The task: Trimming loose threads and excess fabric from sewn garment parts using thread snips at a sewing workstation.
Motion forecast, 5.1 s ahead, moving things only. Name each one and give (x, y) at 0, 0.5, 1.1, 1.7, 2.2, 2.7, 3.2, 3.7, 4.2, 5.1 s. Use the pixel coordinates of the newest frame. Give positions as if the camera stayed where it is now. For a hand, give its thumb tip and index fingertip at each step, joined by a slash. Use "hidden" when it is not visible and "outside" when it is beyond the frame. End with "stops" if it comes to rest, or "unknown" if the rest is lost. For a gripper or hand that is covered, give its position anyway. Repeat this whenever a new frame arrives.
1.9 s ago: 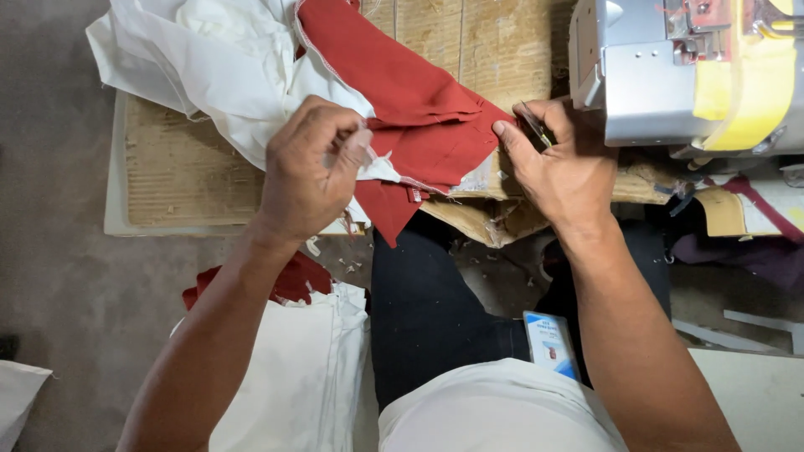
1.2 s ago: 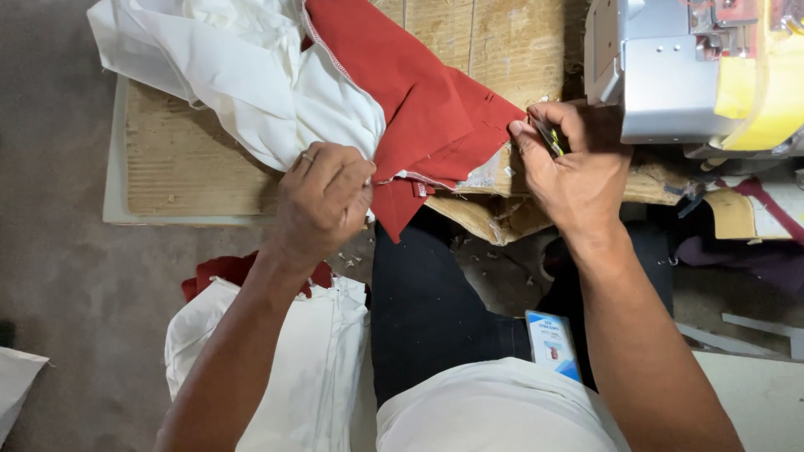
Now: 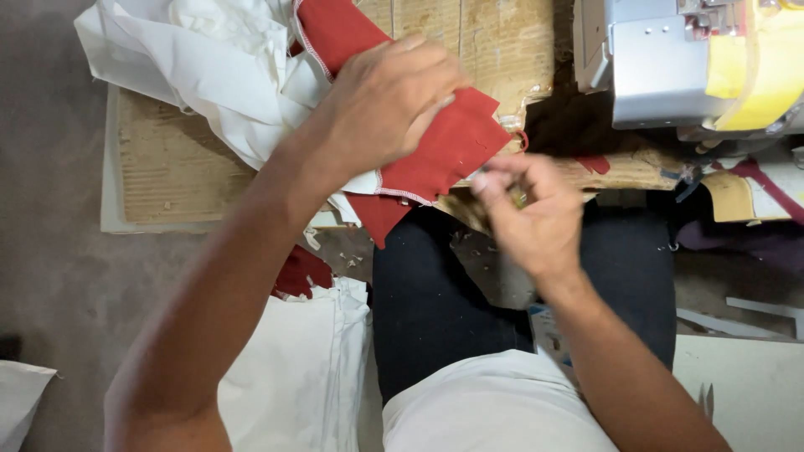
red and white garment: (295, 90) (312, 59) (288, 60) (287, 59) (291, 55) (281, 59) (278, 59) (269, 46) (264, 49) (259, 66)
yellow thread snips: (513, 191) (518, 152) (536, 131) (529, 146) (518, 171) (536, 155) (498, 178) (478, 180) (522, 147) (503, 46)
left hand: (445, 95)/(458, 85) (423, 146)/(420, 155) (449, 152)/(433, 156) (449, 141)/(432, 134) (450, 131)/(442, 138) (441, 107)/(455, 86) (445, 22)/(421, 31) (416, 18)/(399, 29) (409, 11)/(401, 13) (418, 61)/(414, 58)
right hand: (480, 178)/(492, 159) (491, 152)/(508, 136) (503, 116)/(512, 123) (484, 137)/(499, 137) (464, 155)/(481, 148) (483, 121)/(492, 126) (457, 161)/(468, 146) (420, 183)/(445, 162) (475, 143)/(493, 151) outside

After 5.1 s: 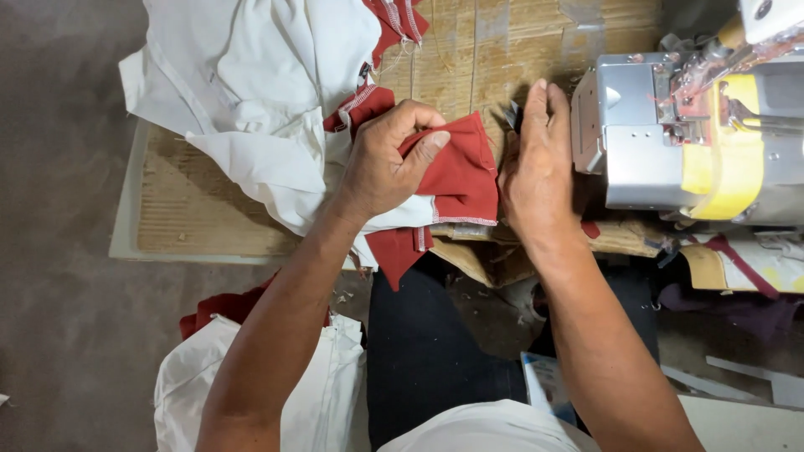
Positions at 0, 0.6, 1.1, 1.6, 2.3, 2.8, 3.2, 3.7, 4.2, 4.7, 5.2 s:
red and white garment: (301, 126) (313, 128) (445, 157) (442, 159) (331, 136) (323, 140) (324, 139) (327, 140) stops
yellow thread snips: (511, 121) (532, 132) stops
blue-handled scissors: hidden hidden outside outside (509, 353) (489, 302) (499, 291) (494, 281) (492, 289) (486, 289) (487, 277)
left hand: (442, 132)/(438, 129) (462, 107)/(454, 109) (484, 68)/(479, 67) (517, 88)/(519, 86) (477, 177)/(467, 184) (463, 194)/(469, 200) (465, 193)/(464, 194) (470, 198)/(471, 192) (479, 200)/(471, 196) (483, 216)/(476, 209) (485, 221)/(482, 211)
right hand: (543, 92)/(543, 79) (623, 355)/(643, 340) outside outside (504, 383)/(506, 378) (486, 316)/(480, 332) (494, 300)/(481, 322) (488, 295)/(477, 316) (479, 304)/(482, 323) (478, 301)/(475, 321) (472, 289)/(474, 312)

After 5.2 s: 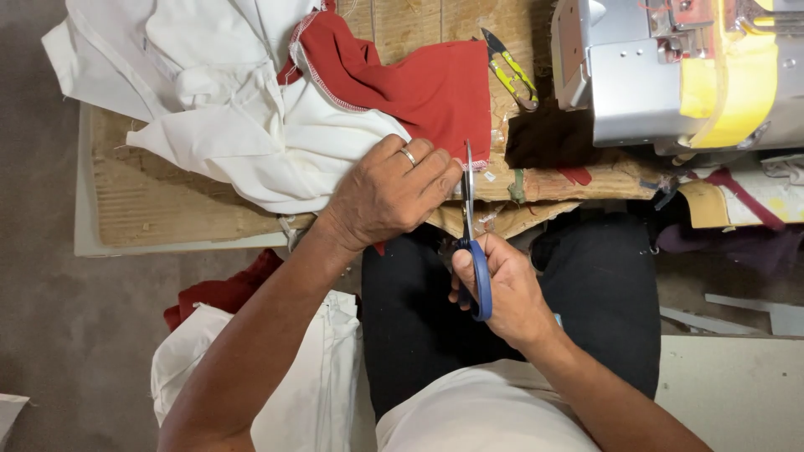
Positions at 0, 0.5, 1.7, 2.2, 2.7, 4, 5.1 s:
blue-handled scissors: (470, 236) (469, 238) (474, 222) (472, 199) (474, 201) (483, 194) (482, 201)
left hand: (459, 173)/(456, 162) (456, 179)/(458, 165) (450, 186)/(455, 176) (446, 197)/(451, 189) (446, 197)/(446, 196) (419, 212)/(422, 213) (456, 108)/(456, 125)
right hand: (454, 251)/(459, 274) (454, 251)/(459, 278) (464, 227)/(459, 263) (465, 200)/(455, 239) (462, 205)/(459, 240) (468, 206)/(466, 236) (461, 238)/(489, 226)

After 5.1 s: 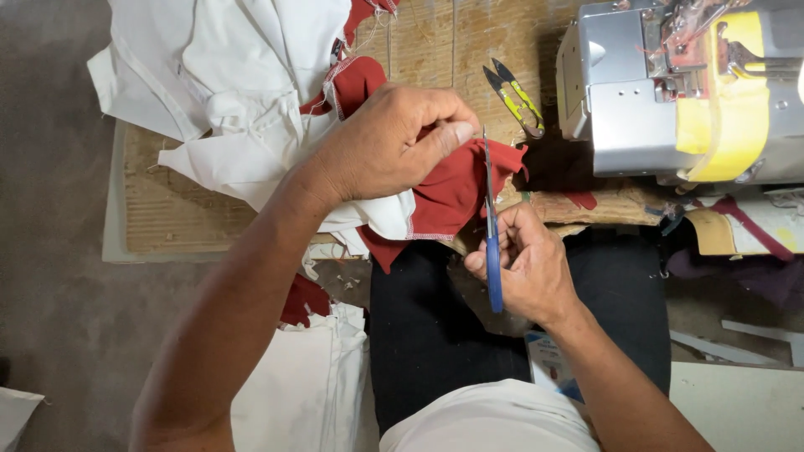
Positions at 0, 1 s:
blue-handled scissors: (491, 220) (552, 239)
left hand: (468, 132)/(467, 148) (460, 158)/(460, 106)
right hand: (470, 255)/(498, 243) (530, 271)/(545, 265)

